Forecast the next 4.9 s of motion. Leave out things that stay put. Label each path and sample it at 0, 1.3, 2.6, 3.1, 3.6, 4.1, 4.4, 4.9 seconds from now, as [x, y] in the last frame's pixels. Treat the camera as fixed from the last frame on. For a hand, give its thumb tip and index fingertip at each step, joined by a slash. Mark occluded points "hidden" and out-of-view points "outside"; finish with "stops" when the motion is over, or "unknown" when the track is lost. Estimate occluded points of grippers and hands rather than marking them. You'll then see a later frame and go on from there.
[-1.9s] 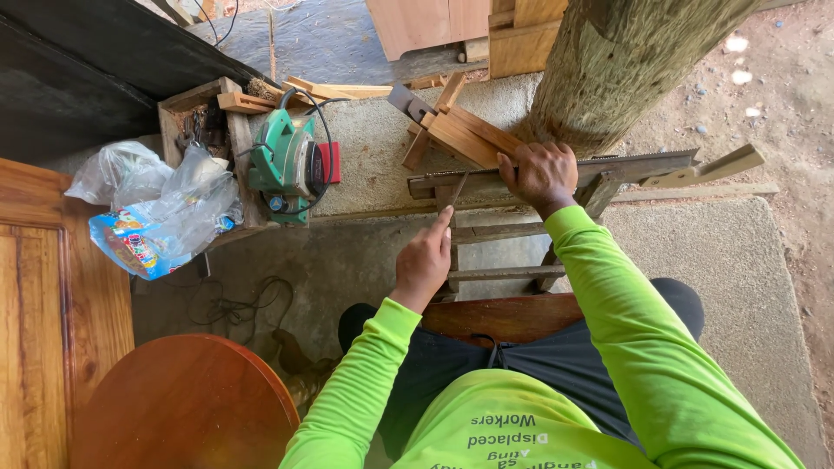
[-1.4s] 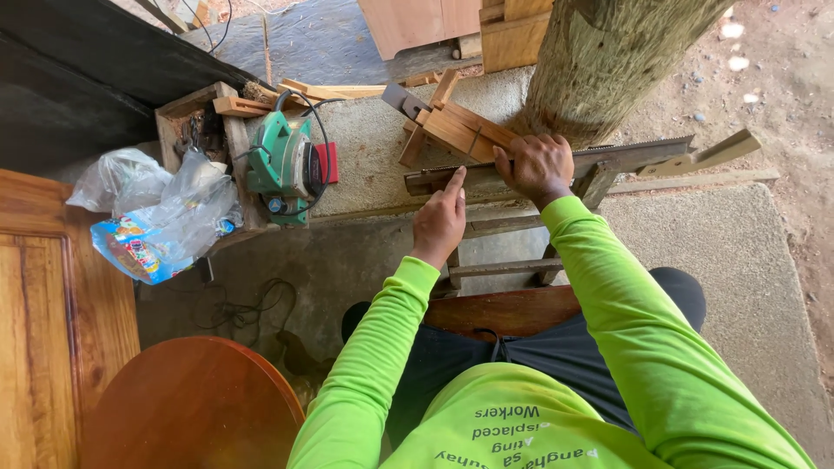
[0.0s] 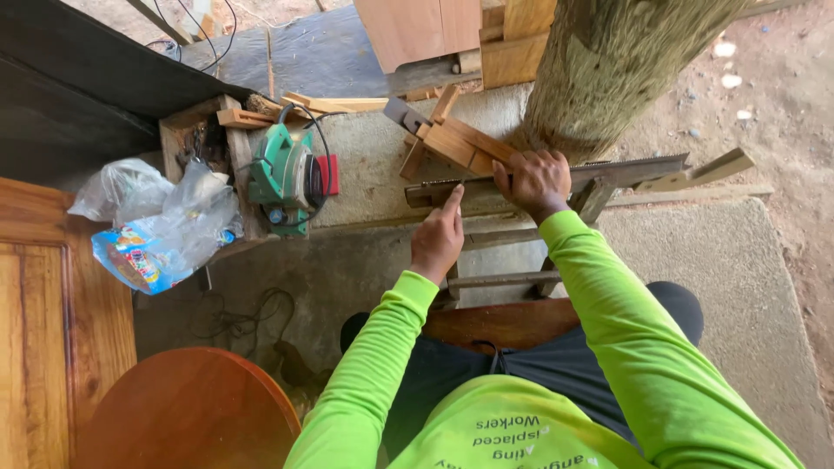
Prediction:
thin metal hand file: [465, 175] [461, 185] [467, 174] [467, 172] [465, 173] [458, 190] [464, 172] [465, 174]
left hand: [459, 212]/[459, 183] [456, 212]/[454, 192] [462, 202]/[462, 182] [459, 200]/[460, 181] [456, 199]/[459, 182] [450, 220]/[450, 199] [459, 203]/[460, 183] [458, 204]/[457, 184]

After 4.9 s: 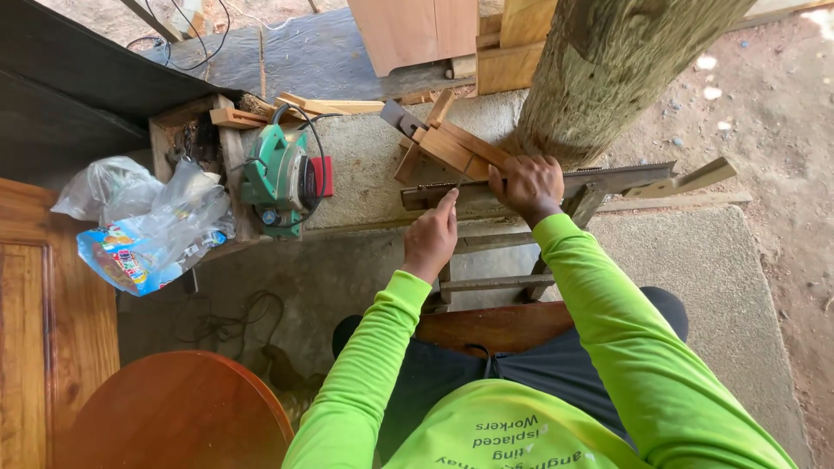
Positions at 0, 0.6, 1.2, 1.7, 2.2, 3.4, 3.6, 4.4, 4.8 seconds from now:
thin metal hand file: [461, 180] [462, 186] [465, 180] [458, 194] [464, 184] [466, 179] [459, 194] [463, 188] [454, 205]
left hand: [455, 209]/[454, 190] [457, 215]/[456, 192] [458, 211]/[460, 189] [451, 226]/[449, 204] [457, 212]/[457, 191] [459, 208]/[458, 186] [453, 225]/[451, 202] [456, 216]/[456, 194] [447, 241]/[446, 214]

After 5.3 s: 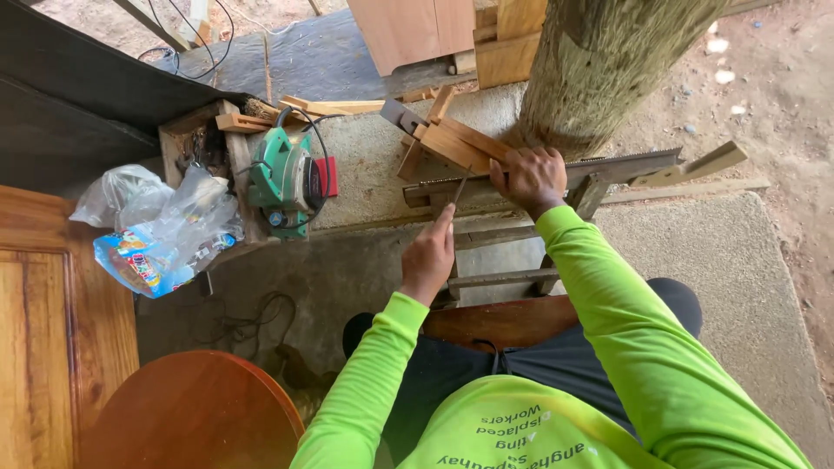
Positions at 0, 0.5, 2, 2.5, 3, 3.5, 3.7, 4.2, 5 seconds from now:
thin metal hand file: [457, 194] [465, 175] [465, 173] [462, 186] [459, 190] [465, 162] [463, 181] [460, 189] [469, 166]
left hand: [451, 226]/[450, 202] [460, 203]/[459, 182] [460, 201]/[461, 183] [456, 216]/[455, 195] [453, 222]/[450, 199] [461, 191]/[457, 169] [459, 208]/[457, 189] [452, 222]/[451, 201] [464, 194]/[463, 175]

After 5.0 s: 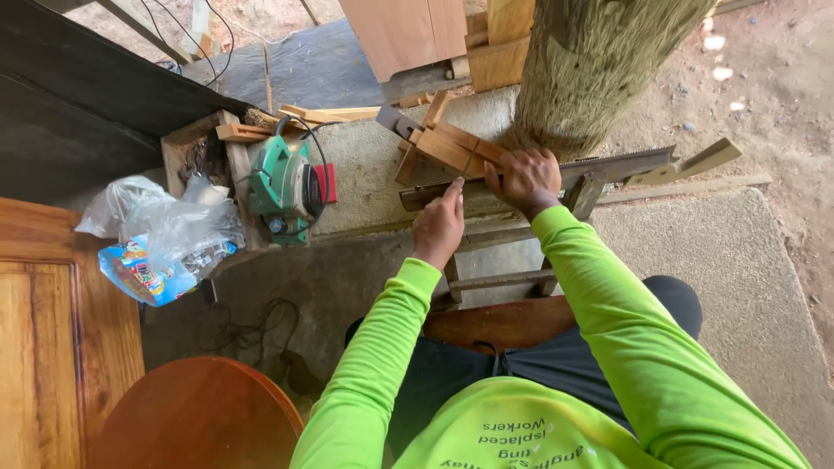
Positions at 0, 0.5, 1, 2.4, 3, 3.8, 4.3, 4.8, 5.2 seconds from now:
thin metal hand file: [465, 169] [458, 182] [453, 197] [462, 174] [458, 184] [462, 171] [460, 183] [465, 171] [462, 182]
left hand: [460, 198]/[459, 179] [454, 209]/[451, 191] [450, 228]/[447, 205] [460, 206]/[456, 183] [455, 211]/[452, 192] [459, 200]/[455, 180] [458, 215]/[453, 192] [461, 203]/[458, 180] [459, 213]/[455, 191]

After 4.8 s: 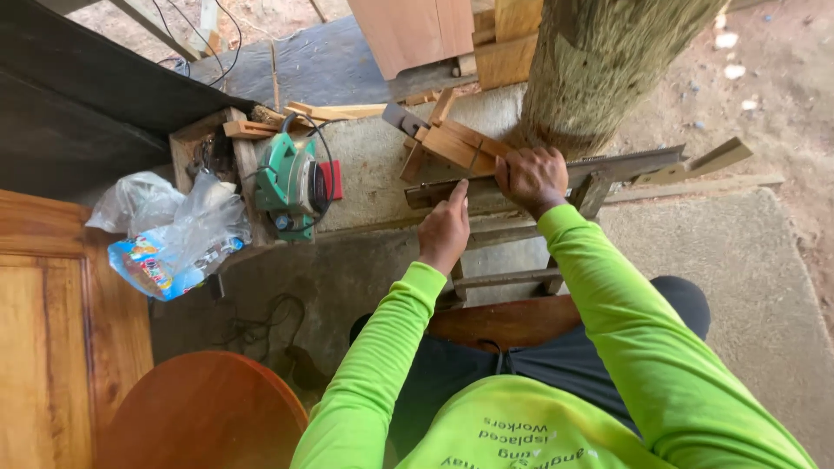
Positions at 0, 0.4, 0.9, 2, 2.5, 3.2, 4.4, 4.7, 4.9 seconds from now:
thin metal hand file: [469, 171] [466, 181] [458, 196] [464, 181] [469, 166] [463, 182] [467, 168] stops
left hand: [465, 202]/[462, 180] [463, 212]/[459, 190] [457, 232]/[451, 207] [463, 212]/[458, 190] [465, 199]/[461, 176] [462, 212]/[458, 189] [465, 198]/[463, 177] stops
right hand: [498, 157]/[510, 167] [499, 156]/[512, 169] [498, 155]/[512, 167] [498, 156]/[512, 167] [497, 158]/[510, 168] [498, 157]/[511, 168] [566, 143]/[577, 154] [545, 157]/[578, 159] [534, 188]/[568, 158]

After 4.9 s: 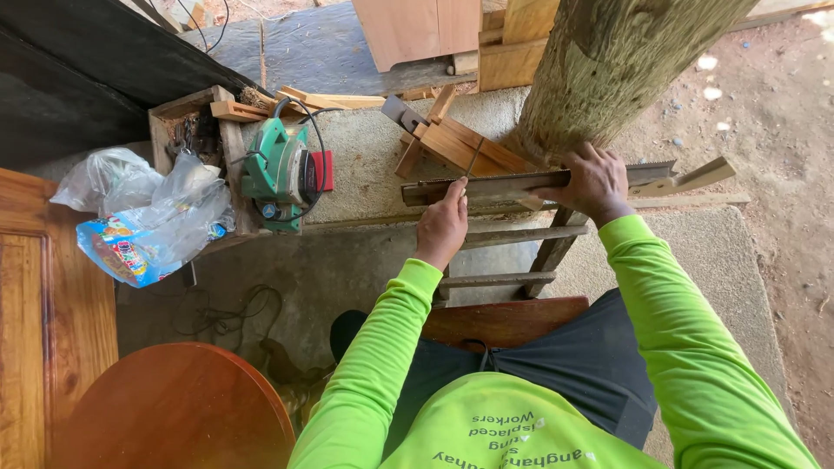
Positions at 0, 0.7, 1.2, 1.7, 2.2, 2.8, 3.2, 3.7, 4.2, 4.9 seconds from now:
thin metal hand file: [469, 168] [456, 201] [463, 185] [459, 195] [465, 179] [463, 184] [457, 199] [465, 177] [461, 187] [471, 167]
left hand: [465, 197]/[462, 177] [450, 232]/[450, 210] [459, 212]/[458, 193] [455, 222]/[453, 203] [460, 204]/[459, 188] [458, 213]/[455, 195] [452, 230]/[450, 210] [460, 207]/[457, 187] [457, 216]/[453, 197] [465, 193]/[464, 177]

